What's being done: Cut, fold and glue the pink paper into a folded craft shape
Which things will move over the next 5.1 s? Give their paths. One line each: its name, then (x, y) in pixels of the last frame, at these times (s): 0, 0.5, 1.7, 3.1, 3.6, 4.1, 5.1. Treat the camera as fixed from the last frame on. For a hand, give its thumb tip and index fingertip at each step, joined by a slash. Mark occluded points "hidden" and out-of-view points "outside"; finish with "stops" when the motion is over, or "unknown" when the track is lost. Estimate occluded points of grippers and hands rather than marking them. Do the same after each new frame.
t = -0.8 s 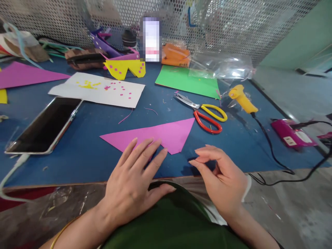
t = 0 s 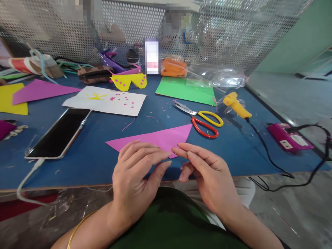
pink folded paper with a notch: (158, 138) (158, 138) (158, 138) (158, 131) (155, 133) (168, 149) (168, 149)
yellow hot glue gun: (236, 104) (236, 104) (236, 104) (236, 104) (236, 104) (236, 104) (243, 121)
left hand: (167, 157)/(170, 158) (165, 155)/(165, 161) (160, 159)/(159, 164) (150, 124)/(145, 135) (149, 129)/(143, 139) (146, 153)/(144, 150) (176, 172)/(176, 141)
right hand: (187, 151)/(180, 146) (186, 163)/(173, 153) (194, 164)/(177, 148) (185, 148)/(180, 145) (174, 145)/(172, 143) (196, 124)/(192, 120) (231, 127)/(231, 124)

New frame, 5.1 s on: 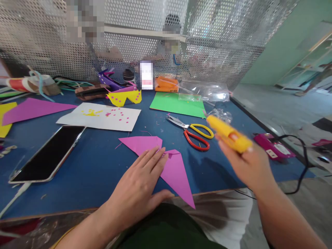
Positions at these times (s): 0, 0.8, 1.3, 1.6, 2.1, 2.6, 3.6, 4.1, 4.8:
yellow hot glue gun: (229, 135) (195, 179) (194, 176) (190, 173) (189, 172) stops
left hand: (171, 189)/(169, 157) (170, 153)/(170, 155) (169, 149)/(172, 151) (167, 148)/(171, 149) (165, 147)/(171, 148) (165, 146)/(168, 142) stops
right hand: (219, 141)/(220, 137) (201, 184)/(194, 178) (194, 176)/(192, 173) (194, 172)/(191, 168) (192, 171)/(189, 168) (195, 171)/(189, 169) (193, 171)/(189, 171) stops

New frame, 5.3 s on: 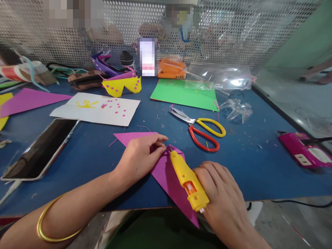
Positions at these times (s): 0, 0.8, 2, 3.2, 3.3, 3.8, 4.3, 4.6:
yellow hot glue gun: (189, 181) (189, 181) (190, 181) (232, 170) (240, 159) (253, 117) (246, 108) (245, 104)
left hand: (165, 146)/(168, 142) (164, 146)/(168, 142) (165, 146)/(169, 142) (164, 149)/(169, 148) stops
right hand: (195, 179)/(192, 179) (195, 178)/(193, 180) (195, 181)/(193, 181) (218, 175)/(219, 161) (225, 165)/(226, 156) (248, 128)/(252, 118) (249, 114)/(250, 108) (247, 111)/(247, 109)

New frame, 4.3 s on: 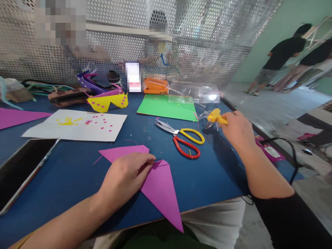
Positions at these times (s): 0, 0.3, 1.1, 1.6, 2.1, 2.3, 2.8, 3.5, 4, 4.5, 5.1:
left hand: (150, 162)/(156, 160) (150, 162)/(156, 162) (151, 172)/(157, 171) (151, 177)/(158, 173) (151, 183)/(158, 176) (151, 184)/(157, 178) (149, 181)/(157, 180) (148, 182)/(152, 183) (152, 186)/(157, 181) (151, 184)/(157, 180) (150, 179)/(158, 177)
right hand: (221, 123)/(222, 119) (220, 121)/(220, 119) (172, 165)/(160, 166) (172, 169)/(159, 168) (171, 173)/(158, 163) (168, 173)/(157, 164) (181, 170)/(166, 160) (179, 166)/(168, 156) (190, 167)/(185, 155) (176, 171)/(165, 155) (173, 173)/(161, 161)

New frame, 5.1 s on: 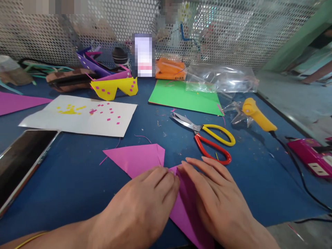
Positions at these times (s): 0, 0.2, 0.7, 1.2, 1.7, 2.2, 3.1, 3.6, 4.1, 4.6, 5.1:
left hand: (172, 193)/(178, 186) (171, 196)/(178, 185) (171, 199)/(179, 187) (171, 194)/(179, 186) (158, 204)/(180, 182) (162, 202)/(181, 181) (169, 202)/(185, 183) (163, 203)/(180, 182) (167, 203)/(177, 180) stops
right hand: (200, 184)/(182, 166) (200, 184)/(183, 166) (211, 184)/(197, 160) (198, 185)/(181, 167) (195, 183)/(179, 166) (195, 181)/(180, 166) (195, 181)/(180, 166) (228, 189)/(222, 166) (191, 187)/(179, 171) (193, 198)/(177, 179) (189, 198)/(175, 174)

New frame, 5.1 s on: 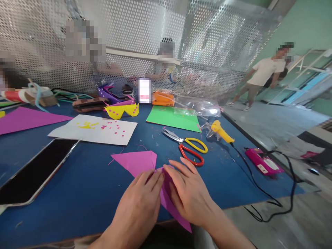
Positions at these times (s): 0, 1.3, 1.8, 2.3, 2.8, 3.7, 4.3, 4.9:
left hand: (157, 190)/(166, 177) (158, 189)/(164, 175) (158, 190)/(163, 175) (158, 191)/(164, 175) (158, 192)/(163, 176) (157, 161)/(152, 154) (158, 157)/(151, 151) (155, 148)/(151, 154)
right hand: (172, 184)/(163, 168) (175, 187)/(166, 173) (175, 182)/(167, 168) (172, 186)/(165, 169) (172, 190)/(163, 173) (191, 206)/(184, 193) (171, 160)/(171, 144) (162, 157)/(164, 155)

